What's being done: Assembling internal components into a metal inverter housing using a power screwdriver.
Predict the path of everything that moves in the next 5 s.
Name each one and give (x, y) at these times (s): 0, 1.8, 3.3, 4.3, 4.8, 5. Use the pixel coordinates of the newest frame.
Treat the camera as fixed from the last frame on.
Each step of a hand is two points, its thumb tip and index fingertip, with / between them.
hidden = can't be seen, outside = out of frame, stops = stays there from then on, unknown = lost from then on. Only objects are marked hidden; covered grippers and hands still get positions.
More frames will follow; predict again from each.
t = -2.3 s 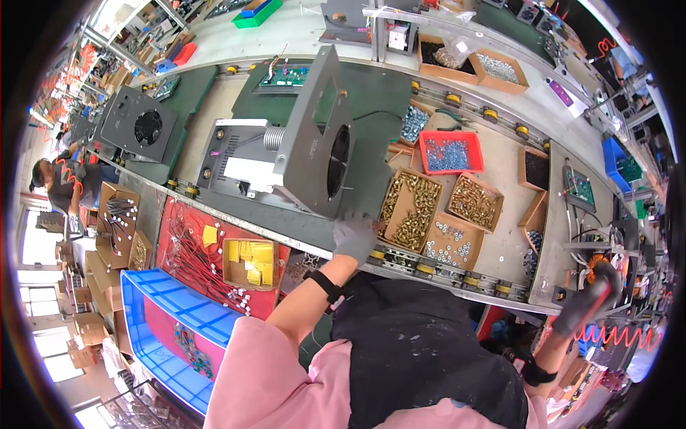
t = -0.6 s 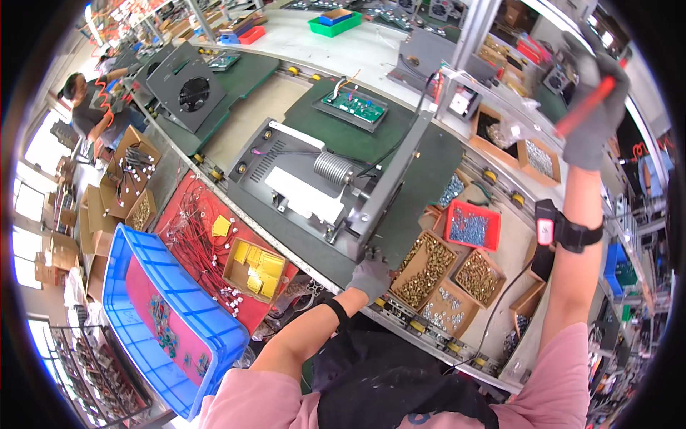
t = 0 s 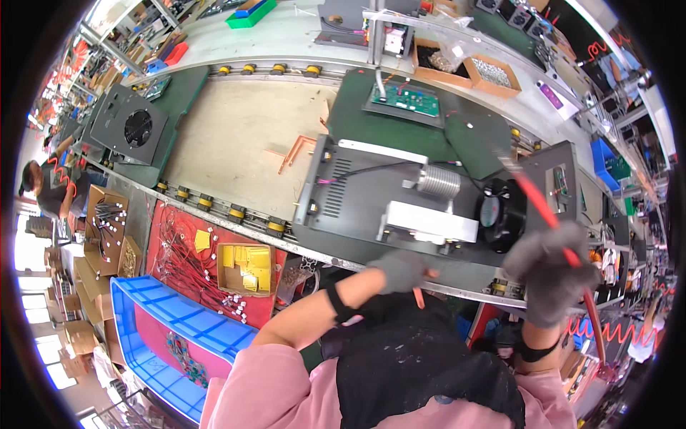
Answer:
gray metal inverter housing with fan: (429, 204) (484, 220) (483, 209) (468, 243) (448, 244) (443, 248)
dark green conveyor pallet: (423, 161) (464, 169) (439, 180) stops
long red-handled wrench: (557, 227) (583, 354) hidden hidden hidden hidden
L-shaped copper bracket: (420, 290) (380, 232) (432, 247) (341, 201) (341, 199) (344, 159)
left hand: (425, 278)/(425, 274) (382, 212)/(384, 198) (434, 268)/(428, 260) (335, 204)/(341, 189) (337, 183)/(336, 183) (343, 172)/(342, 173)
right hand: (602, 278)/(544, 234) (589, 369)/(585, 352) (583, 358)/(585, 355) (519, 268)/(521, 265) (514, 235)/(514, 228) (524, 248)/(524, 244)

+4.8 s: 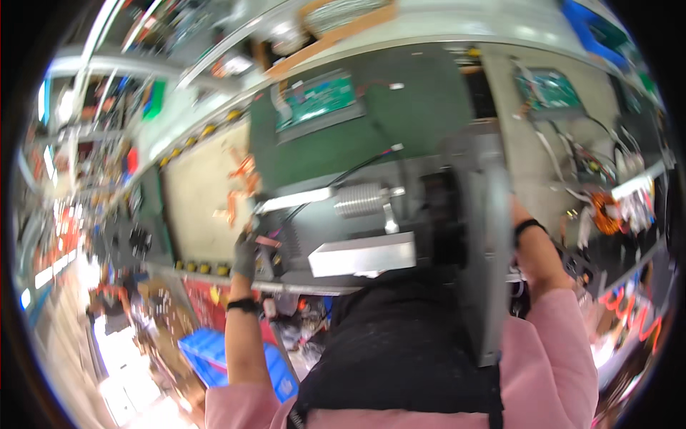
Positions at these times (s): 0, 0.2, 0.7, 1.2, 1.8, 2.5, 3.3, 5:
gray metal inverter housing with fan: (397, 225) (411, 219) (361, 226) (361, 226) (361, 226) (361, 226) (361, 226) (308, 227)
L-shaped copper bracket: (264, 240) (243, 214) (250, 197) (254, 195) (257, 193) (259, 190) (262, 191) (214, 205)
left hand: (252, 231)/(255, 229) (246, 226)/(249, 224) (245, 203)/(249, 192) (248, 203)/(251, 191) (251, 203)/(252, 188) (253, 200)/(255, 188) (256, 201)/(259, 189) (209, 208)/(211, 202)
right hand: (488, 178)/(486, 169) (503, 196)/(503, 189) (362, 319)/(362, 305) (279, 210)/(280, 204) (279, 203)/(281, 204) (281, 198)/(287, 196) (286, 211)/(294, 213) (417, 175)/(413, 168)

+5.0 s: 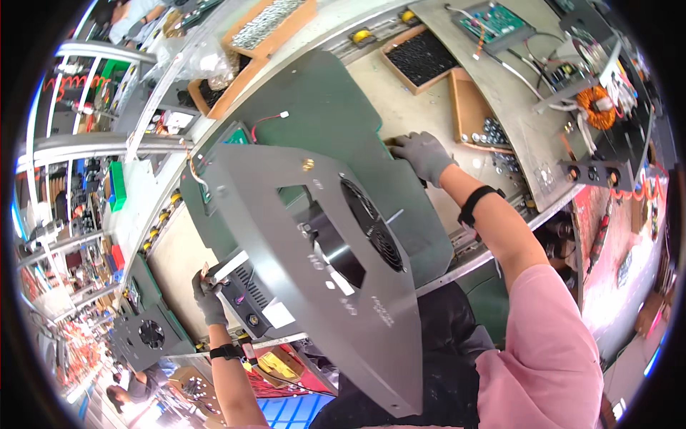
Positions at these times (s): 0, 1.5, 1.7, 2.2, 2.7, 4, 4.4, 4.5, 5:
gray metal inverter housing with fan: (311, 257) (217, 320) stops
L-shaped copper bracket: (206, 272) (199, 296) (205, 291) (222, 278) (222, 277) (216, 279) (231, 271) (230, 271) (224, 281)
small brass bolt: hidden (236, 291) (248, 258) hidden hidden (274, 240) (275, 233) (275, 231) hidden
left hand: (202, 277)/(202, 270) (238, 268)/(232, 258) (245, 264)/(239, 254) (259, 257)/(254, 245) (257, 257)/(254, 246) (254, 257)/(251, 245) (266, 244)/(266, 236) (264, 245)/(265, 237) (257, 247)/(261, 234)
right hand: (402, 158)/(394, 154) (242, 293)/(231, 283) (253, 260)/(248, 253) (277, 242)/(274, 236) (271, 247)/(265, 241) (263, 240)/(286, 230) (267, 239)/(286, 232) (268, 239)/(286, 228) (274, 240)/(279, 222)

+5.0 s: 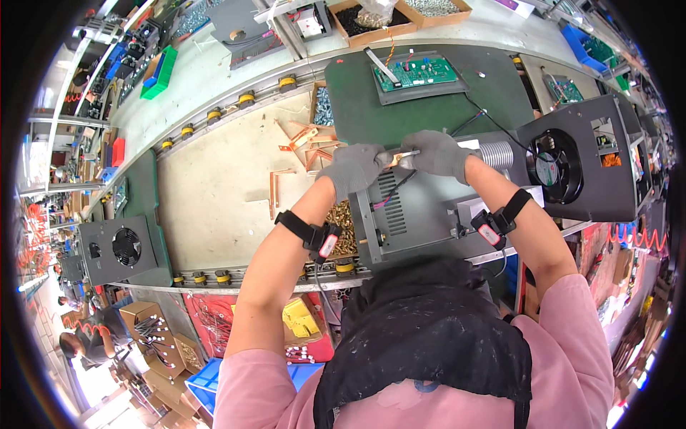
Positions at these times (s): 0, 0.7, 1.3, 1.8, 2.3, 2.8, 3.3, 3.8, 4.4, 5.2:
gray metal inverter housing with fan: (482, 193) (482, 193) (482, 193) (482, 193) (481, 192) (477, 193) (459, 181) (421, 169) (364, 195) (364, 195)
dark green conveyor pallet: (434, 129) (434, 129) (434, 129) (434, 129) (425, 134) (415, 131) (426, 142) (399, 146) (338, 160) (338, 160)
L-shaped copper bracket: (394, 160) (408, 161) (415, 169) (416, 169) (412, 166) (316, 210) stops
left hand: (387, 159)/(384, 153) (382, 156)/(383, 160) (375, 163)/(375, 164) (371, 160)/(367, 167) (364, 161)/(362, 167) (347, 172)/(347, 171) (303, 184)/(298, 181) (355, 253)/(348, 245) (488, 202)/(485, 191) (513, 209)/(511, 205)
right hand: (403, 162)/(405, 151) (409, 160)/(408, 147) (543, 234)/(544, 226) (494, 250)/(508, 230) (496, 254)/(505, 230) (489, 257)/(494, 233) (505, 243)/(505, 230) (500, 241)/(497, 232) (589, 257)/(602, 256) (603, 263)/(601, 267)

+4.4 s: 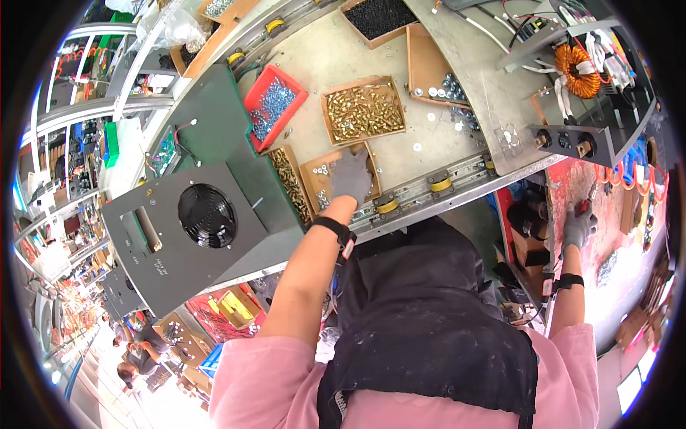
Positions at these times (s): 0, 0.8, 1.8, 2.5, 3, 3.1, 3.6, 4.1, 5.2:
gray metal inverter housing with fan: (188, 236) (188, 236) (188, 236) (209, 229) (235, 217) (255, 195) stops
dark green conveyor pallet: (220, 172) (220, 172) (220, 172) (232, 176) (221, 170) (232, 142) stops
L-shaped copper bracket: (142, 272) (142, 272) (142, 272) (142, 272) (142, 272) (142, 272) (175, 226) (198, 205) (203, 204)
red pneumatic screwdriver: (582, 212) (584, 230) (603, 317) outside (150, 362) (129, 335) (107, 276) (112, 251) (111, 272)
left hand: (365, 170)/(362, 155) (403, 168)/(404, 162) (323, 211)/(325, 203) (319, 217)/(319, 209) (230, 262)/(244, 264) (215, 248)/(228, 246) (232, 196)/(239, 191) (250, 181)/(257, 177) (232, 198)/(237, 186)
right hand: (571, 205)/(592, 203) (584, 222)/(582, 228) (610, 305)/(630, 246) outside/(515, 381) (163, 384)/(140, 351) (146, 350)/(121, 312) (140, 229)/(133, 206) (151, 204)/(143, 181) (159, 216)/(145, 204)

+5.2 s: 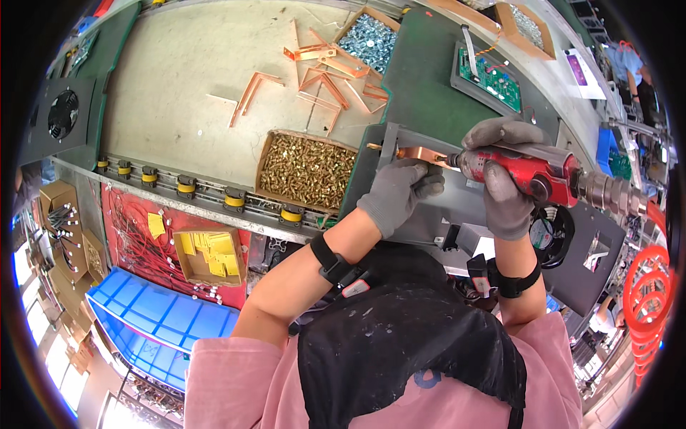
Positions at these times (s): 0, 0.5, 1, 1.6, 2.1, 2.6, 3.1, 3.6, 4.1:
dark green conveyor pallet: (456, 123) (456, 123) (456, 123) (456, 123) (456, 123) (456, 123) (456, 123) (456, 123) (499, 148)
red pneumatic screwdriver: (522, 174) (519, 177) (524, 190) (527, 182) (551, 193) (540, 189) (532, 191) (530, 171) (561, 304)
left hand: (418, 166)/(431, 162) (427, 169)/(440, 165) (425, 173)/(437, 166) (426, 178)/(436, 172) (435, 162)/(442, 161) (432, 176)/(442, 163) (436, 177)/(443, 164) (388, 191)/(369, 154) (379, 185)/(359, 155)
right hand: (490, 159)/(509, 133) (477, 162)/(503, 142) (479, 169)/(505, 152) (482, 164)/(495, 153) (523, 179)/(546, 155) (503, 174)/(516, 159) (493, 173)/(517, 159) (482, 155)/(503, 139) (547, 302)/(570, 284)

